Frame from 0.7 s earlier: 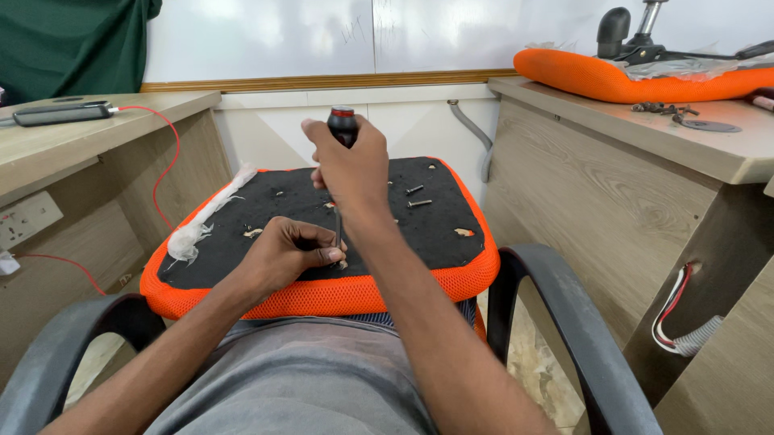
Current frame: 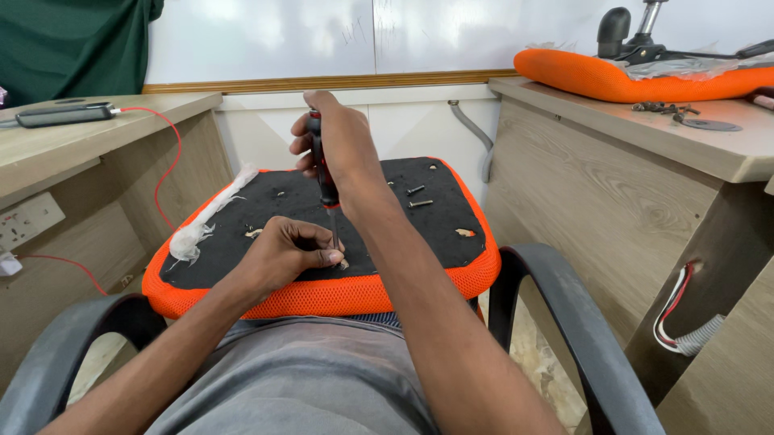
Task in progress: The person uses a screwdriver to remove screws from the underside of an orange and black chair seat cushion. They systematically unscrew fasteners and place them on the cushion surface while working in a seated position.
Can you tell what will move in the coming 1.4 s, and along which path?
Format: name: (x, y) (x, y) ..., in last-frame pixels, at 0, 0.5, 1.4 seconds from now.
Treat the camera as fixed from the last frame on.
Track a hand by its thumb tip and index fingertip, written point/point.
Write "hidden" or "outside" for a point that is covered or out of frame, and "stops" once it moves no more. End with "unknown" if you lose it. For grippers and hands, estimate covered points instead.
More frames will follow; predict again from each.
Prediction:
left hand: (337, 258)/(341, 250) (342, 257)/(340, 252) (336, 242)/(342, 239)
right hand: (309, 90)/(297, 134) (297, 140)/(322, 163) (296, 160)/(304, 168)

